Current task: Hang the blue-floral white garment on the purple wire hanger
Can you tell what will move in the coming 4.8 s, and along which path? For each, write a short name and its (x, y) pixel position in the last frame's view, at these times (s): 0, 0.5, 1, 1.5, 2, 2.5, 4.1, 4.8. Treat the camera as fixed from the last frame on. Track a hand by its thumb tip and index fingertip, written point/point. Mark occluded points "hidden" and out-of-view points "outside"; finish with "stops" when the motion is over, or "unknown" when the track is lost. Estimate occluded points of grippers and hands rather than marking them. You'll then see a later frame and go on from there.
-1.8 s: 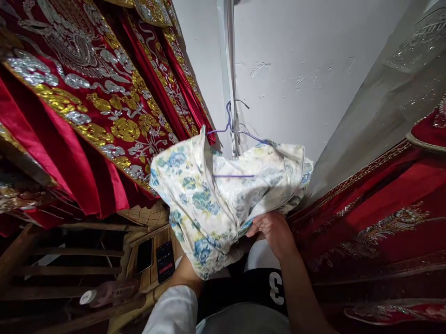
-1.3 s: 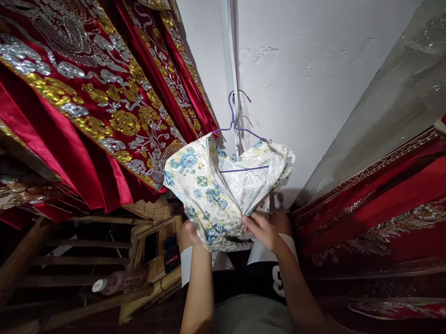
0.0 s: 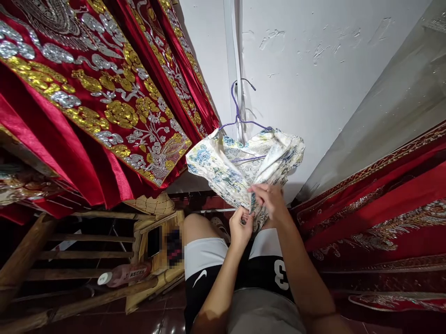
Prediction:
blue-floral white garment: (244, 174) (243, 175) (246, 177) (242, 176) (234, 177) (247, 185) (257, 242) (239, 203)
left hand: (253, 213)/(248, 220) (257, 218)/(253, 224) (246, 146)/(247, 146) (241, 149)/(240, 155) (166, 152)/(169, 153) (203, 192)/(205, 190) (232, 235)/(223, 238) (200, 194)/(202, 196)
right hand: (250, 184)/(251, 195) (251, 140)/(248, 151) (252, 143)/(251, 156) (241, 148)/(244, 160) (245, 184)/(246, 193) (256, 205)/(262, 216) unknown

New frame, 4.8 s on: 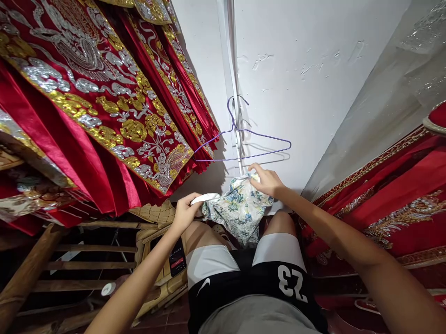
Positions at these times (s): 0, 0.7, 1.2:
blue-floral white garment: (240, 208) (240, 203) (243, 199)
purple wire hanger: (238, 142) (238, 142) (247, 147)
left hand: (202, 199)/(204, 202) (207, 195)/(207, 200) (207, 161)/(211, 155)
right hand: (251, 179)/(249, 169) (268, 170)/(264, 170) (268, 171)/(262, 164)

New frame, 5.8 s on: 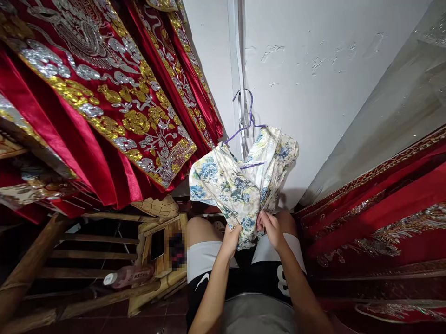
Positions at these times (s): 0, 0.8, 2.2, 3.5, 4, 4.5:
blue-floral white garment: (245, 188) (244, 188) (245, 179) (248, 179) (244, 181) (246, 175)
left hand: (242, 224)/(239, 217) (242, 227)/(239, 219) (254, 205)/(251, 210) (246, 152)/(247, 156) (241, 148)/(241, 153) (180, 170)/(184, 163)
right hand: (262, 208)/(260, 224) (258, 195)/(261, 207) (256, 177)/(255, 183) (249, 156)/(251, 165) (247, 161)/(250, 169) (253, 192)/(254, 199)

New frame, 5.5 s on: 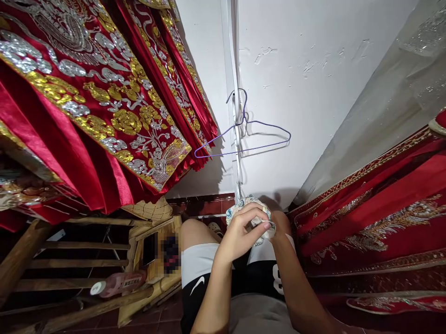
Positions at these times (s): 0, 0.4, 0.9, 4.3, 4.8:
blue-floral white garment: (254, 215) (251, 226) (244, 204) (163, 208) (232, 190)
left hand: (269, 222)/(268, 225) (247, 208)/(250, 195) (226, 227)/(217, 234) unknown
right hand: (253, 206)/(249, 213) (247, 224)/(245, 217) (257, 161)/(252, 149) (272, 231)/(234, 202) (277, 215)/(251, 212)

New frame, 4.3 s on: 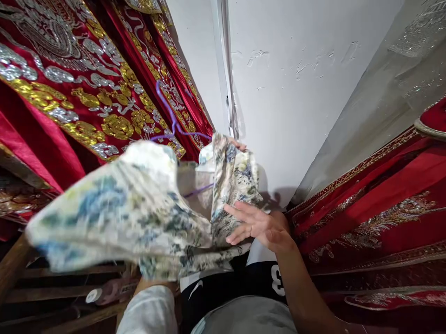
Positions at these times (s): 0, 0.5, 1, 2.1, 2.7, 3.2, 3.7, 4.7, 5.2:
blue-floral white garment: (157, 213) (227, 192) (231, 188) (239, 182) (236, 183) (238, 186) (242, 184) (243, 227) (239, 197)
right hand: (266, 232)/(229, 204) (272, 216)/(247, 214) (245, 208)/(248, 213) (236, 215)/(241, 223) (238, 152)/(240, 160) (237, 162)/(242, 170) (245, 199)/(251, 208) (242, 225)/(242, 215) (250, 155)/(249, 157)

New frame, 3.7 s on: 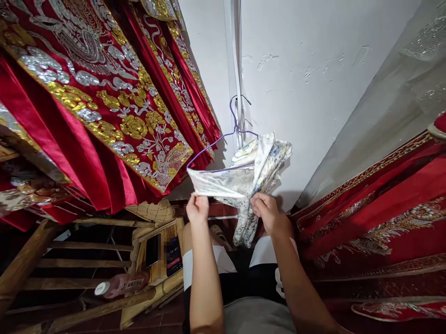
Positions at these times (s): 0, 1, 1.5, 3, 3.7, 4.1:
blue-floral white garment: (247, 184) (248, 226) (244, 196) hidden (255, 176) (211, 247)
purple wire hanger: (233, 147) (233, 147) (233, 147) hidden (234, 130) (184, 199)
left hand: (199, 193)/(198, 196) (245, 200)/(255, 205) (221, 203)/(209, 210) unknown
right hand: (251, 199)/(257, 208) (248, 224)/(247, 214) (256, 156)/(256, 157) unknown

